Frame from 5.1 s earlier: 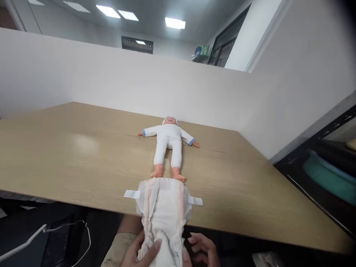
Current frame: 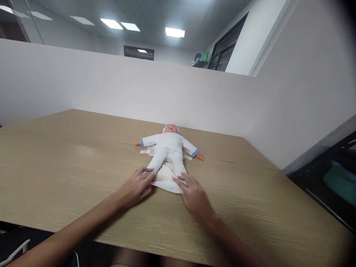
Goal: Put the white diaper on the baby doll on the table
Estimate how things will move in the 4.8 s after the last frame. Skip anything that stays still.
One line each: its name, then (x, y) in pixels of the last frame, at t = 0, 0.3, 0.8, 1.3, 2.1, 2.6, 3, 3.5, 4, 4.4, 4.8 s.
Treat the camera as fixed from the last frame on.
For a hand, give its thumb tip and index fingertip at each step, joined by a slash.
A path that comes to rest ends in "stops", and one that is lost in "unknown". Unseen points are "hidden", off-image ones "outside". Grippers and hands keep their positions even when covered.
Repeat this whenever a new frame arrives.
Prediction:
white diaper: (166, 175) (166, 184) (170, 163) (168, 159) (166, 160) (167, 163) (169, 166) (166, 166) stops
baby doll in white outfit: (169, 147) (168, 154) stops
left hand: (151, 186)/(154, 185) (148, 190)/(151, 189) (161, 147)/(158, 151) (163, 142)/(160, 146) (162, 141)/(160, 144) (173, 146)/(173, 148) (181, 152)/(177, 151) (183, 162)/(181, 153) stops
right hand: (184, 189)/(172, 178) (187, 201)/(173, 188) (182, 154)/(179, 158) (177, 145)/(174, 151) (166, 152)/(163, 142) (170, 152)/(172, 142) (189, 164)/(190, 164) (186, 168)/(193, 173) (187, 152)/(188, 161) (183, 151)/(184, 159) (185, 152)/(182, 157)

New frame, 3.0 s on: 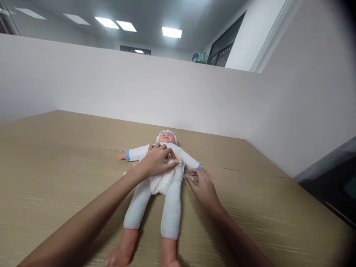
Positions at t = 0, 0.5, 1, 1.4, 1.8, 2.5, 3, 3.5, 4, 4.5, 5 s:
white diaper: (164, 178) (161, 178) (160, 178) (160, 178) (159, 179) (161, 179) (162, 171) (161, 175) stops
left hand: (178, 161)/(174, 160) (181, 173)/(178, 162) (181, 176)/(178, 162) (181, 175)/(178, 161) (181, 175)/(178, 161) (181, 169)/(179, 154) (136, 162)/(136, 161) (136, 170)/(128, 173) (135, 155)/(129, 164) (147, 149)/(142, 157) (150, 152)/(152, 156)
right hand: (188, 175)/(189, 174) (185, 180)/(193, 186) (186, 161)/(187, 171) (181, 160)/(181, 168) (183, 161)/(180, 167) (183, 178)/(174, 163) (186, 172)/(181, 158) (148, 157)/(146, 152) (145, 162)/(142, 167) (153, 148)/(149, 155) (153, 151)/(161, 158)

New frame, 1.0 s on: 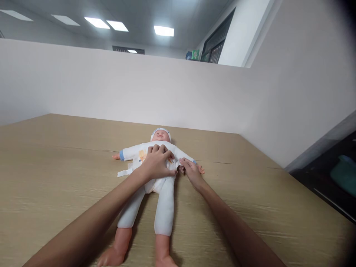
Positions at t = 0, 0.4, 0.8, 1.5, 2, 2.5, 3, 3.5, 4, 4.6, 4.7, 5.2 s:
white diaper: (155, 175) (155, 176) (154, 176) (155, 176) (157, 168) (156, 172) (154, 172) (154, 169) (154, 171) (155, 171) (152, 170) (155, 171)
left hand: (175, 172)/(172, 159) (175, 171)/(172, 157) (175, 171)/(172, 157) (174, 165)/(172, 150) (130, 161)/(131, 160) (131, 169)/(123, 173) (128, 153)/(123, 164) (140, 147)/(135, 155) (142, 149)/(146, 153) (139, 155)/(144, 153) (136, 156)/(142, 154) (151, 191)/(142, 189)
right hand: (179, 157)/(182, 167) (174, 156)/(176, 164) (176, 157)/(174, 163) (177, 173)/(167, 159) (179, 167)/(174, 154) (142, 155)/(140, 151) (138, 160)/(135, 165) (145, 146)/(142, 153) (146, 149)/(155, 156) (154, 149)/(156, 149) (155, 151)/(157, 150) (162, 193)/(164, 192)

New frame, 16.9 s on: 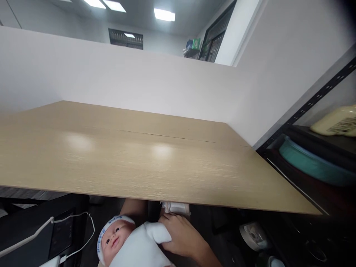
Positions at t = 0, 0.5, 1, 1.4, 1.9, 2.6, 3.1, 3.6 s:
baby doll in white outfit: (140, 250) (133, 248) (156, 221) (163, 197) (163, 184) (164, 145) (163, 138) (163, 138)
right hand: (166, 240)/(160, 229) (163, 236)/(154, 230) (192, 191)/(186, 184) (189, 183)/(191, 179) (189, 174)/(190, 170) (182, 143)/(183, 141) (179, 137)/(182, 136) (179, 137)/(182, 136)

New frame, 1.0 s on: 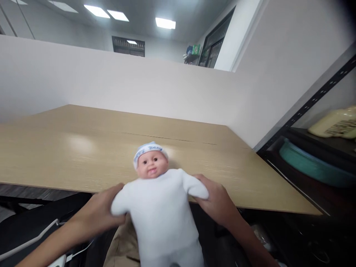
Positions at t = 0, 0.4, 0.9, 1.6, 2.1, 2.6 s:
baby doll in white outfit: (161, 219) (167, 197) (167, 185) (166, 148) (165, 141) (166, 141)
left hand: (125, 206)/(129, 196) (140, 179)/(135, 173) (140, 172)/(135, 167) (149, 140)/(144, 139) (149, 135)/(145, 131) (149, 137)/(145, 133)
right hand: (195, 190)/(189, 184) (192, 183)/(194, 180) (191, 175)/(193, 171) (184, 145)/(185, 144) (181, 140)/(184, 139) (181, 140)/(183, 139)

